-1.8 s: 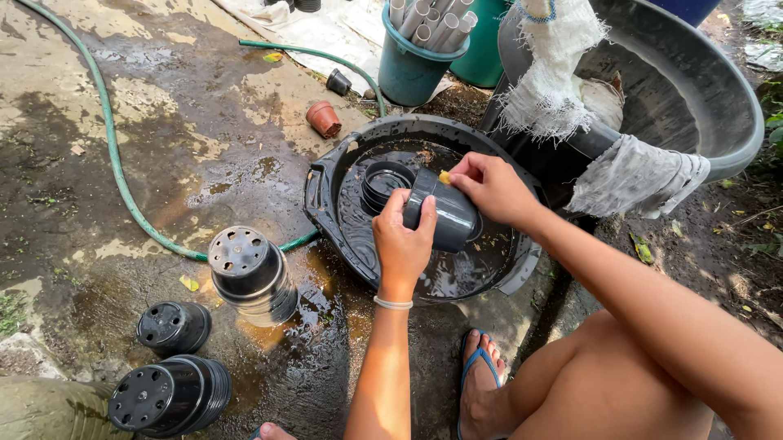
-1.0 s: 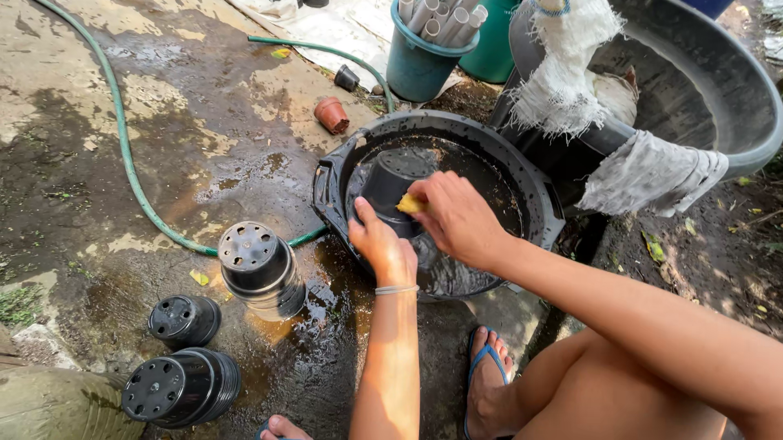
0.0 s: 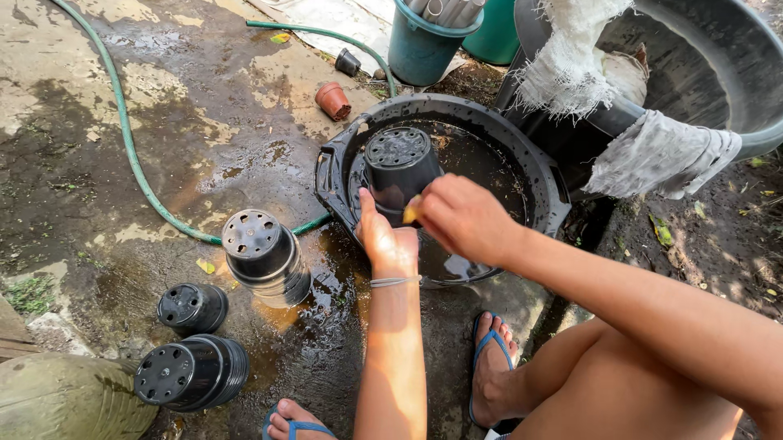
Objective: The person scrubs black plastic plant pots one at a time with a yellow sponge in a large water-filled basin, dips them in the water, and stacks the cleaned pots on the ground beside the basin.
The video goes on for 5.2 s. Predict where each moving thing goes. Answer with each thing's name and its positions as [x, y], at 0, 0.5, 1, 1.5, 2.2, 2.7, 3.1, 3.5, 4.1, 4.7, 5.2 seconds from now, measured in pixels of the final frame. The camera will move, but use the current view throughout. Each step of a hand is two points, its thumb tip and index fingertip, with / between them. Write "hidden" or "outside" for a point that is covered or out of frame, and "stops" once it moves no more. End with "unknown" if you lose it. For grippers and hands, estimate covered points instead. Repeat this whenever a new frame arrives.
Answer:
yellow sponge: [411, 211] [420, 176] [443, 150] [424, 175] [445, 176] [466, 155] [474, 183] [477, 179] [447, 149] [441, 200] [426, 231]
black plastic plant pot: [403, 172] [405, 180] [417, 187] [411, 191] [403, 188] [398, 186] [428, 175] [425, 168] [434, 184] [420, 194] [411, 198]
left hand: [361, 189]/[375, 180] [363, 188]/[375, 181] [373, 182]/[382, 185] [368, 181]/[379, 182] [356, 179]/[365, 178] [381, 178]/[380, 179] [458, 209]/[457, 192] [377, 185]/[410, 173] [385, 197]/[411, 179] [370, 186]/[402, 172] [361, 189]/[392, 172]
right hand: [425, 216]/[425, 203] [433, 182]/[429, 170] [448, 157]/[448, 149] [441, 183]/[435, 170] [458, 190]/[448, 176] [465, 150]/[468, 147] [453, 175]/[460, 171] [460, 170]/[460, 167] [450, 163]/[459, 154] [465, 210]/[449, 202] [443, 234]/[432, 228]

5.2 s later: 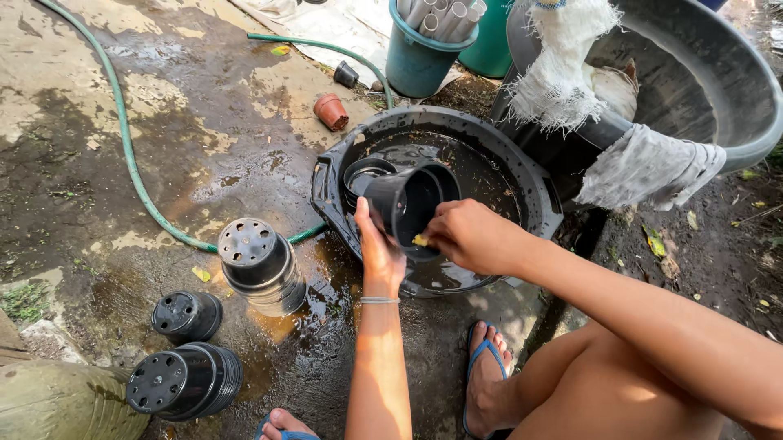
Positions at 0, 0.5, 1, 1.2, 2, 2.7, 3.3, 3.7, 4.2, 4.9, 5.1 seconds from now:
yellow sponge: [421, 241] [417, 242] [414, 243] [406, 192] hidden hidden hidden [391, 213] [443, 227] [478, 268] hidden
black plastic plant pot: [406, 208] [422, 218] [422, 224] [417, 214] [424, 219] [423, 225] [437, 241] [416, 231] [407, 210] [449, 273] [446, 279]
left hand: [357, 199]/[388, 182] [375, 197]/[407, 187] [373, 204]/[409, 193] [364, 202]/[401, 187] [371, 193]/[406, 186] [376, 196]/[411, 194] [394, 206]/[418, 205] [369, 204]/[404, 200] [370, 202]/[379, 198] [462, 275]/[418, 246] [463, 279]/[418, 257]
right hand: [438, 243]/[427, 237] [428, 220]/[434, 211] [415, 239]/[412, 237] [423, 210]/[421, 205] [407, 238]/[404, 227] [420, 244]/[411, 239] [439, 253]/[438, 247] [412, 225]/[401, 215] [468, 231]/[449, 225] [486, 268]/[475, 258] [479, 273]/[469, 261]

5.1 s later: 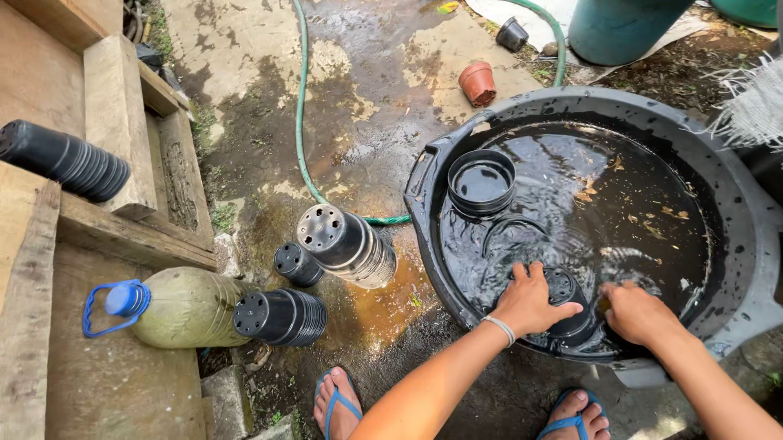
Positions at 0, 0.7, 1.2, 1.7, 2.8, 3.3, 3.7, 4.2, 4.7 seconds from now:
yellow sponge: hidden hidden hidden hidden hidden [630, 264] [596, 239] hidden hidden
black plastic plant pot: [557, 303] [536, 276] [570, 279] [525, 217] [488, 223] [474, 237] [501, 245] [530, 266] [504, 250]
left hand: [578, 312]/[532, 266] [581, 308]/[547, 262] [597, 290]/[566, 230] [507, 182]/[496, 178] [441, 154]/[481, 170] [427, 176]/[465, 181] [453, 181]/[500, 196] [495, 187]/[532, 205] [468, 176]/[509, 194]
right hand: [611, 310]/[604, 290] [608, 285]/[610, 273] [604, 269]/[617, 265] [618, 244]/[628, 268] [616, 254]/[631, 255] [629, 269]/[633, 243] [639, 277]/[616, 242] [528, 277]/[515, 253] [523, 256]/[519, 237]

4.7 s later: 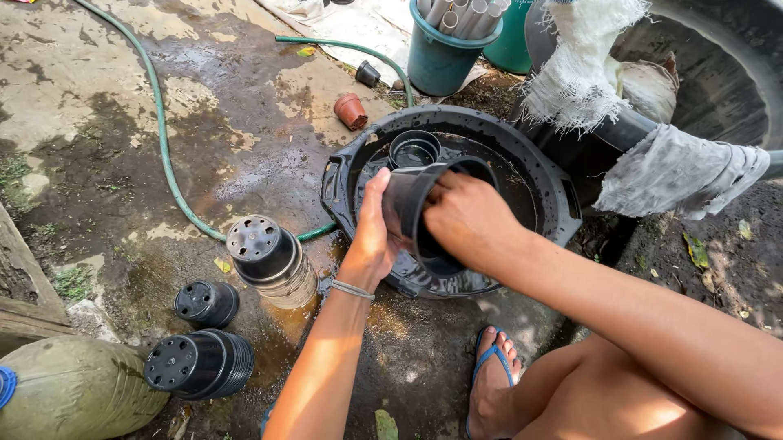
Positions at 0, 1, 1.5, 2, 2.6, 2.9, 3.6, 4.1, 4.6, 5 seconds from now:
yellow sponge: hidden [398, 240] [483, 201] [510, 203] [530, 241] [527, 259] [487, 265] [470, 205] [436, 190] [434, 181]
black plastic plant pot: [431, 213] [409, 206] [403, 211] [162, 192] [193, 364] [186, 362] stops
black plastic plant pot: hidden [398, 249] [398, 249] [398, 249] [398, 249] [398, 249] [419, 230] [445, 222] [433, 217] [424, 210]
left hand: [379, 172]/[412, 183] [351, 180]/[388, 180] [406, 209]/[363, 170] [153, 177]/[95, 171] [211, 358]/[172, 336] [362, 316]/[335, 319] [386, 224]/[380, 226] [403, 215]/[413, 208] [426, 209]/[435, 194] [439, 208]/[446, 189]
right hand: [438, 225]/[431, 211] [411, 231]/[401, 223] [489, 205]/[484, 194] [507, 195]/[499, 201] [529, 236]/[528, 236] [525, 254]/[525, 256] [491, 262]/[492, 261] [474, 211]/[469, 193] [442, 200]/[438, 188] [444, 186]/[438, 177]

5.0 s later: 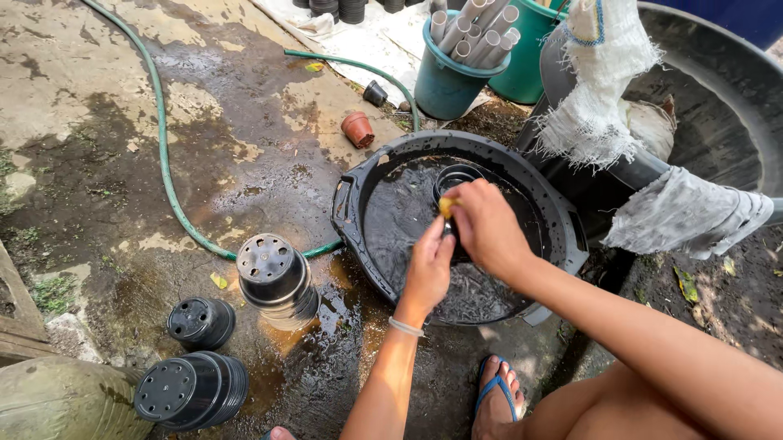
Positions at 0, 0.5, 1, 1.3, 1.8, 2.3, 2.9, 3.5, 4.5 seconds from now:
yellow sponge: [447, 207] [448, 203] [475, 185] [473, 190] [441, 207] [443, 229] [450, 203] [444, 212] [444, 213]
black plastic plant pot: [455, 242] [457, 232] [507, 242] [499, 233] [446, 230] [408, 201] [391, 203] [408, 223] [443, 261]
left hand: [448, 233]/[455, 214] [447, 236]/[447, 211] [463, 244]/[471, 216] [460, 236]/[461, 210] [410, 219]/[412, 199] [351, 209]/[370, 193] [355, 217]/[368, 199] [379, 227]/[389, 212] [382, 227]/[399, 229]
right hand: [456, 212]/[451, 203] [453, 213]/[456, 203] [481, 187]/[483, 183] [475, 199]/[477, 195] [446, 222]/[445, 212] [446, 238]/[445, 225] [452, 213]/[458, 202] [447, 220]/[449, 209] [448, 217]/[454, 213]

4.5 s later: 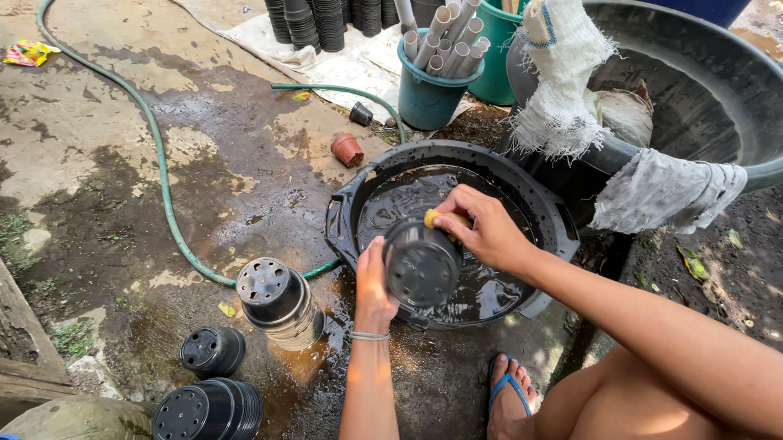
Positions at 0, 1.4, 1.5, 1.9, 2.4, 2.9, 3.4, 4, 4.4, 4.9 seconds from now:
yellow sponge: [432, 219] [436, 218] [429, 229] [428, 250] [446, 204] [445, 218] [476, 192] [461, 250] [453, 236] [439, 212]
black plastic plant pot: [421, 263] [435, 241] [427, 246] [388, 234] [420, 243] [414, 233] [464, 225] [395, 219] [436, 218] [398, 226]
left hand: [378, 240]/[394, 239] [398, 232]/[410, 237] [390, 231]/[403, 238] [339, 237]/[357, 228] [368, 237]/[379, 229] [379, 233]/[389, 234] [437, 226]/[441, 226] [358, 239]/[372, 218] [415, 249]/[412, 222] [374, 229]/[401, 212]
right hand: [436, 222]/[442, 218] [442, 225]/[443, 216] [443, 245]/[439, 236] [437, 264]/[427, 249] [450, 213]/[447, 201] [458, 227]/[449, 214] [482, 195]/[475, 186] [468, 257]/[462, 239] [477, 220]/[471, 195] [453, 227]/[444, 200]

